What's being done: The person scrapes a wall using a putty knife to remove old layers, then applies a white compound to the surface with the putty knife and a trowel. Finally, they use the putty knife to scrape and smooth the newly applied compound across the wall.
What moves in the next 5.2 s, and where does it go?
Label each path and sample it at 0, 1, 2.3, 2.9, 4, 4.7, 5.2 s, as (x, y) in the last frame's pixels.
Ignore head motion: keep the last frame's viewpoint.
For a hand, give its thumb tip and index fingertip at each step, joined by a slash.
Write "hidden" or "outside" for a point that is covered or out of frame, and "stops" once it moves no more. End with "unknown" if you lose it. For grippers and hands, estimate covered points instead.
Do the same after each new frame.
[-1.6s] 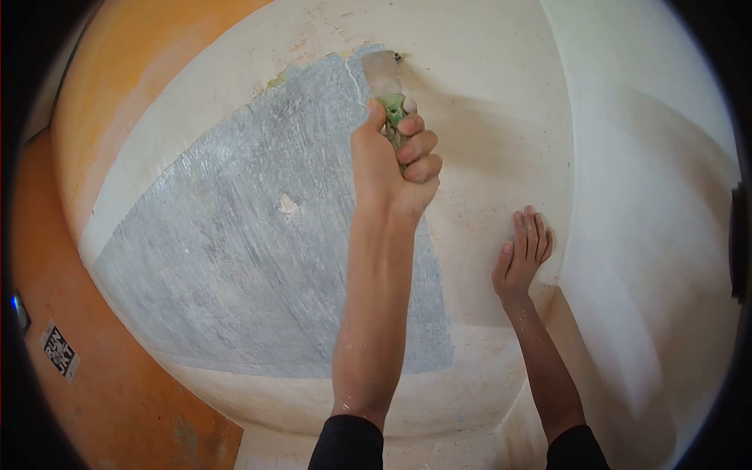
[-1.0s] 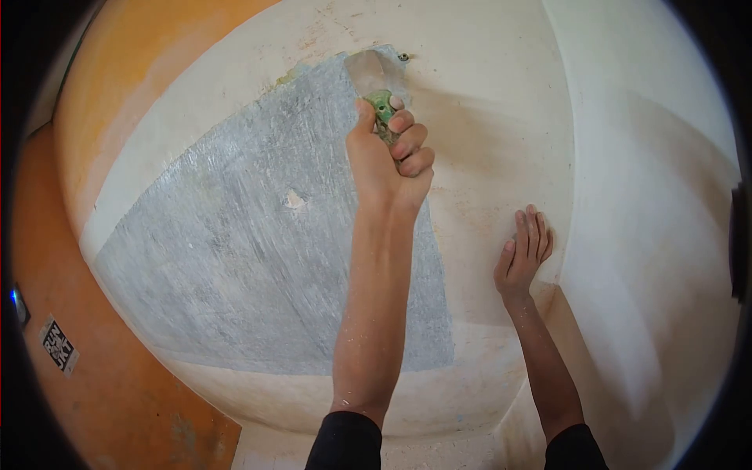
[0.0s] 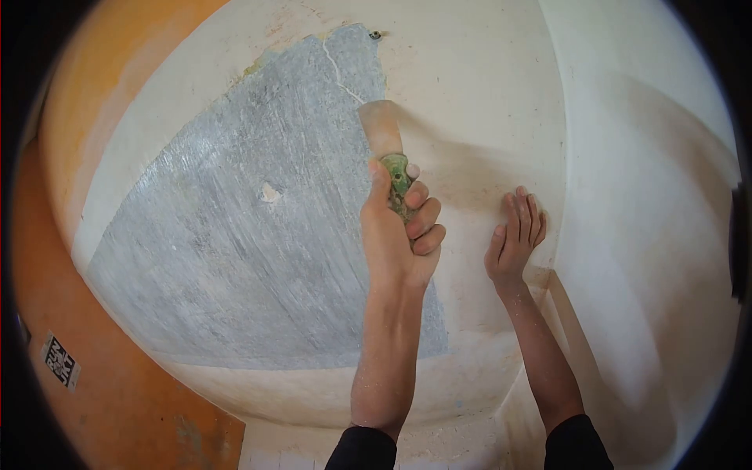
green-handled putty knife: (391, 157) (407, 159) (401, 142) (400, 147) (399, 143) (394, 134) (382, 115)
left hand: (379, 167)/(414, 174) (393, 167)/(429, 174) (388, 154)/(422, 161) (386, 151)/(420, 157) (383, 152)/(417, 158) (381, 146)/(415, 146) (369, 125)/(402, 129)

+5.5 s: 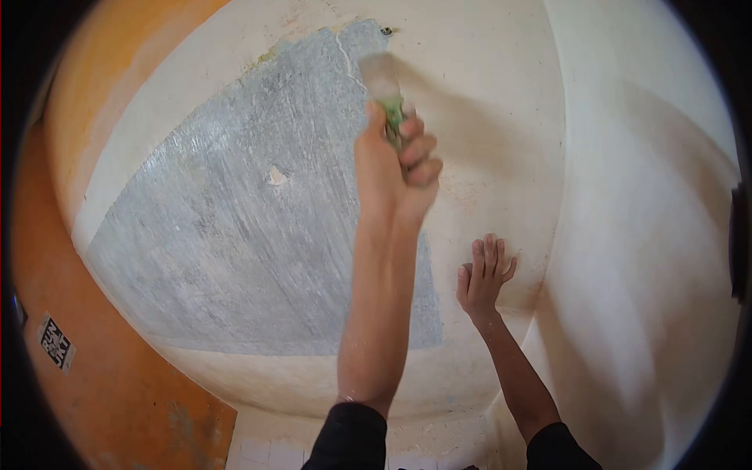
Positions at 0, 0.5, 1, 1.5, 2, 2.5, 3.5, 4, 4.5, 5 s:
green-handled putty knife: (389, 101) (409, 228) (415, 226) (428, 198) (427, 185) (406, 133) (407, 160) (408, 161) (419, 199) (423, 205)
left hand: (379, 109)/(411, 111) (392, 233)/(427, 232) (353, 293)/(367, 281) (329, 318)/(302, 304) unknown
right hand: (466, 266)/(477, 241) (429, 291)/(440, 249) (408, 266)/(415, 228) (431, 233)/(429, 197) (429, 225)/(424, 187) (409, 177)/(407, 137) (406, 195)/(410, 157) (408, 196)/(412, 157) (419, 233)/(422, 198) (427, 238)/(429, 204)

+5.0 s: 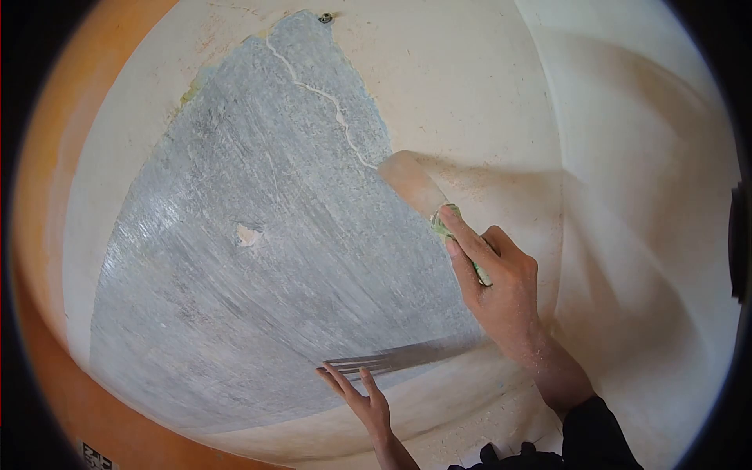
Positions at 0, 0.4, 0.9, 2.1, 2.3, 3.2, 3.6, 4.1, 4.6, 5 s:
green-handled putty knife: (437, 211) (421, 186) (413, 180) (409, 169) (401, 159) (418, 195) (421, 189) (405, 153) (405, 169) (386, 148)
right hand: (453, 248)/(446, 207) (438, 224)/(428, 181) (432, 221)/(424, 176) (432, 208)/(422, 165) (425, 197)/(415, 155) (431, 225)/(422, 185) (436, 221)/(423, 176) (428, 197)/(408, 156) (425, 201)/(411, 164) (410, 187)/(400, 147)

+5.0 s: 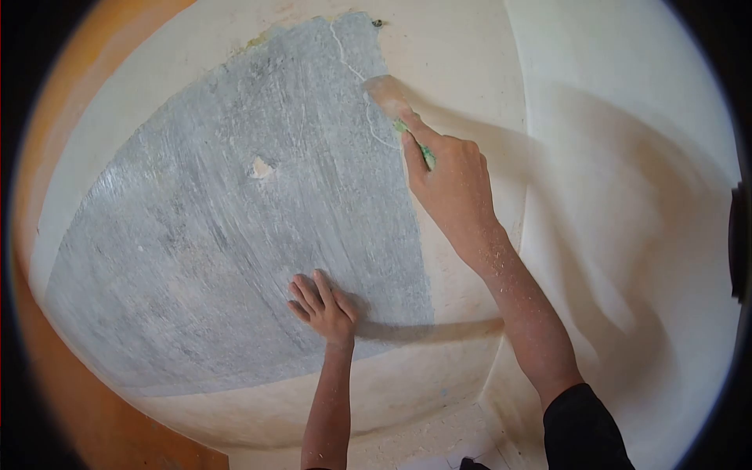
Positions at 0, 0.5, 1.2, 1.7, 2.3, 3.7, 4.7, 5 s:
green-handled putty knife: (401, 119) (402, 138) (401, 122) (408, 130) (388, 66) (431, 239) (421, 220) (411, 182)
right hand: (411, 147)/(409, 122) (411, 162)/(408, 135) (416, 145)/(412, 121) (422, 157)/(416, 129) (400, 97)/(396, 72) (430, 263)/(436, 238) (419, 244)/(427, 216) (412, 210)/(419, 180)

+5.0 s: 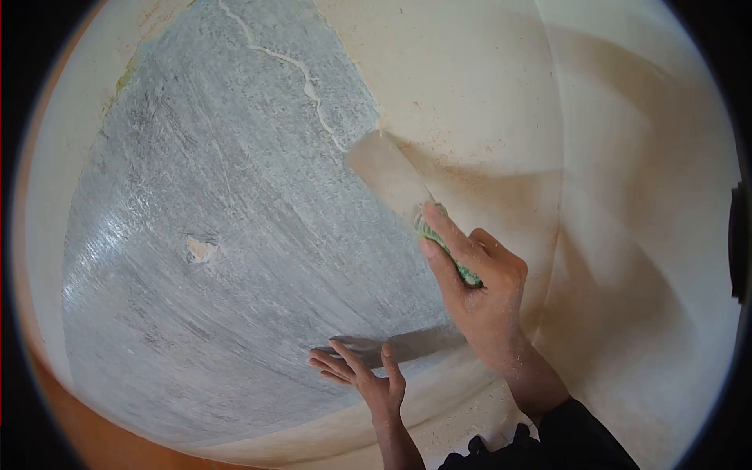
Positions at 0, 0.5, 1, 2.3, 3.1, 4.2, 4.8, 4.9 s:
green-handled putty knife: (421, 211) (439, 236) (436, 231) (421, 197) (404, 169) (432, 214) (426, 209) (414, 176)
right hand: (429, 251)/(432, 209) (443, 269)/(451, 229) (441, 263)/(446, 224) (429, 244)/(435, 189) (429, 218)/(424, 170) (453, 242)/(443, 203) (441, 234)/(436, 192) (437, 220)/(430, 175)

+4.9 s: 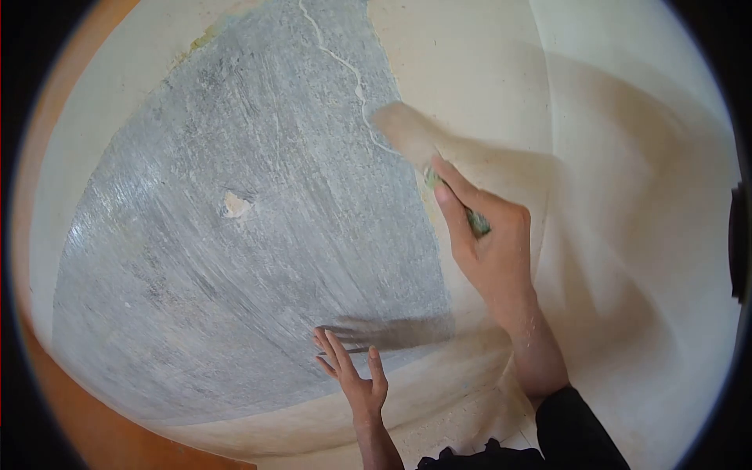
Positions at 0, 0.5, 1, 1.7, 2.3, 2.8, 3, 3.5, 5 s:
green-handled putty knife: (430, 168) (454, 249) (432, 256) (433, 261) (434, 239) (435, 227) (439, 225) (437, 226) (436, 205)
right hand: (443, 203)/(442, 169) (460, 276)/(463, 244) (445, 298)/(439, 261) (483, 286)/(508, 247) (474, 297)/(504, 254) unknown

